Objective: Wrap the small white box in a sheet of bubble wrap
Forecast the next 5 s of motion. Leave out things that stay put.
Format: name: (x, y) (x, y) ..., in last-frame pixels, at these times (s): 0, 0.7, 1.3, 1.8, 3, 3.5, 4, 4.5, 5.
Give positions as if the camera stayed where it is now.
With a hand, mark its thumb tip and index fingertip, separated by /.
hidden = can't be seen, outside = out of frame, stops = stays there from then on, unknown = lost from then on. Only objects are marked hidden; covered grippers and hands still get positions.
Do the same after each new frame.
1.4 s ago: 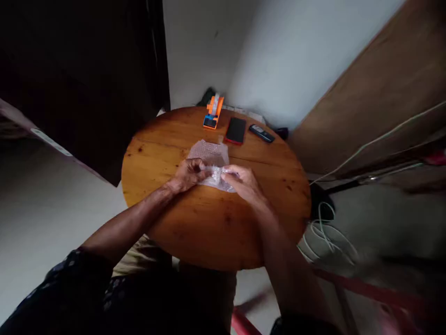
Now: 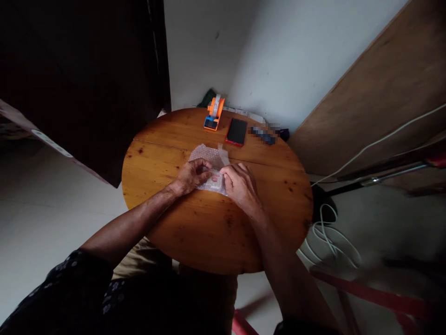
bubble wrap sheet: (212, 167) (216, 165) (212, 164) (206, 166) (216, 162) (219, 165) (224, 172) stops
left hand: (213, 175)/(210, 169) (209, 180)/(211, 170) (215, 174)/(210, 168) (185, 173)/(184, 169) (209, 182)/(211, 183) (211, 182)/(219, 180) (213, 188)/(217, 182) stops
right hand: (228, 175)/(219, 177) (208, 187)/(197, 182) (210, 181)/(206, 170) (204, 183)/(203, 183) (210, 186)/(207, 168) (219, 186)/(211, 163) (232, 183)/(224, 162) (234, 178)/(244, 168) (233, 178)/(239, 164)

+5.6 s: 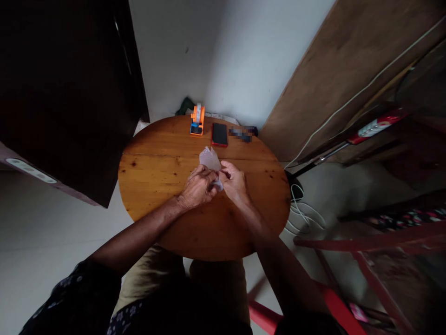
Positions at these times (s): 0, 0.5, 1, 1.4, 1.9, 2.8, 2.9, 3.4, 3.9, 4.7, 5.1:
bubble wrap sheet: (211, 166) (209, 164) (211, 168) (213, 170) (212, 168) (212, 168) (212, 168) (212, 167) (212, 167) (212, 170) (214, 180)
left hand: (213, 187)/(217, 183) (210, 183)/(213, 172) (212, 180)/(211, 172) (214, 181)/(213, 161) (212, 181)/(220, 176) (211, 182)/(220, 175) (214, 181)/(219, 177) (218, 184)/(220, 179) (217, 183)/(218, 178) (211, 181)/(204, 173) (210, 183)/(206, 167)
right hand: (218, 172)/(217, 161) (215, 182)/(209, 164) (221, 177)/(217, 162) (223, 168)/(219, 157) (219, 168)/(209, 160) (210, 158)/(216, 159) (211, 157)/(215, 158) (208, 156)/(209, 158) (210, 155)/(211, 156) (214, 162)/(214, 162) (216, 180)/(212, 179)

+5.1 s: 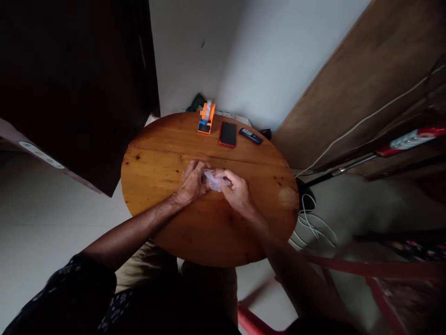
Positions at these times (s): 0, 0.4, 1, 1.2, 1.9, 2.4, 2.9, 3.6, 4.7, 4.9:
bubble wrap sheet: (215, 181) (214, 185) (215, 179) (210, 181) (207, 180) (206, 185) stops
left hand: (211, 183)/(209, 167) (206, 190)/(210, 179) (210, 184)/(210, 175) (213, 175)/(209, 175) (213, 176)/(209, 172) (215, 175)/(210, 175) (213, 178)/(210, 168) (209, 176)/(209, 168) (207, 178)/(209, 171) (206, 177)/(208, 170)
right hand: (217, 181)/(213, 179) (216, 190)/(211, 185) (218, 181)/(213, 176) (211, 176)/(210, 176) (212, 176)/(209, 169) (210, 179)/(208, 175) (211, 165)/(211, 170) (212, 174)/(208, 174) (208, 186)/(204, 185) (222, 175)/(217, 176)

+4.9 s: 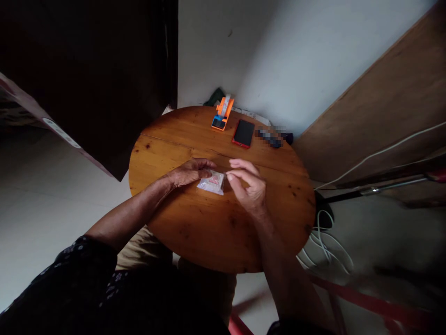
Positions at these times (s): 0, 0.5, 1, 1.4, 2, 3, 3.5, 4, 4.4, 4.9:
bubble wrap sheet: (211, 182) (211, 184) (211, 181) (216, 178) (216, 179) (220, 178) (220, 177) (223, 174) (223, 175) (230, 172)
small white box: (214, 181) (214, 182) (215, 180) (219, 177) (219, 178) hidden hidden hidden hidden (224, 187)
left hand: (213, 175)/(216, 168) (213, 176)/(217, 168) (201, 159)/(202, 155) (201, 158)/(202, 155) (199, 158)/(201, 155) (213, 172)/(213, 161) (221, 181)/(218, 159) (224, 183)/(220, 150) (220, 176)/(223, 167) (213, 166)/(216, 158)
right hand: (230, 175)/(225, 175) (226, 178)/(221, 174) (210, 193)/(213, 162) (216, 187)/(216, 161) (220, 189)/(222, 159) (221, 177)/(220, 167) (224, 165)/(221, 168) (235, 140)/(232, 146) (255, 136)/(250, 141) (246, 165)/(244, 174)

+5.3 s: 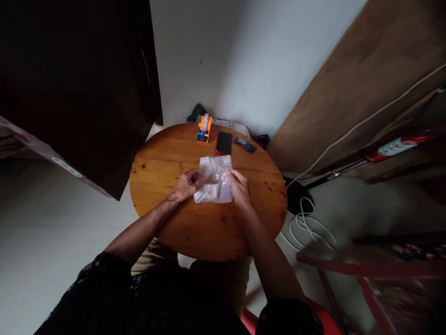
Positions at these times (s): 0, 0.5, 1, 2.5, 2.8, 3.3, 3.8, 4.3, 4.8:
bubble wrap sheet: (215, 180) (210, 176) (210, 186) (206, 182) stops
small white box: (210, 191) (212, 185) (212, 185) (212, 185) (252, 183) (211, 178) stops
left hand: (204, 181)/(202, 174) (190, 172)/(190, 160) (197, 177)/(197, 182) (202, 190)/(198, 172) (196, 187)/(196, 169) (198, 189)/(200, 170) (192, 183)/(196, 167) (192, 185)/(197, 170) (195, 182)/(201, 172)
right hand: (228, 171)/(226, 179) (231, 169)/(230, 164) (217, 223)/(218, 223) (221, 178)/(220, 172) (248, 184)/(255, 171) (213, 184)/(209, 170) (213, 190)/(213, 170) (213, 187)/(213, 168) (219, 211)/(213, 211)

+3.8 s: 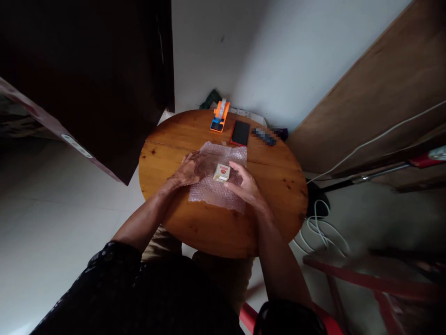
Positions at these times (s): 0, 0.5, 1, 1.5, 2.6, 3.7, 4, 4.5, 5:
bubble wrap sheet: (218, 178) (218, 178) (220, 174) (223, 165) (222, 162) (217, 160) (220, 158) (224, 161) (226, 160)
left hand: (203, 173)/(209, 157) (203, 176)/(209, 160) (207, 172)/(214, 163) (217, 171)/(213, 149) (224, 180)/(230, 172) (204, 169)/(198, 172) (215, 166)/(212, 168) (224, 171)/(227, 173) (229, 173)/(232, 176)
right hand: (225, 183)/(227, 161) (226, 180)/(228, 160) (231, 205)/(223, 205) (235, 166)/(232, 169) (238, 168)/(231, 165) (220, 176)/(215, 169) (219, 176)/(217, 173) (233, 176)/(224, 165) (237, 173)/(229, 158)

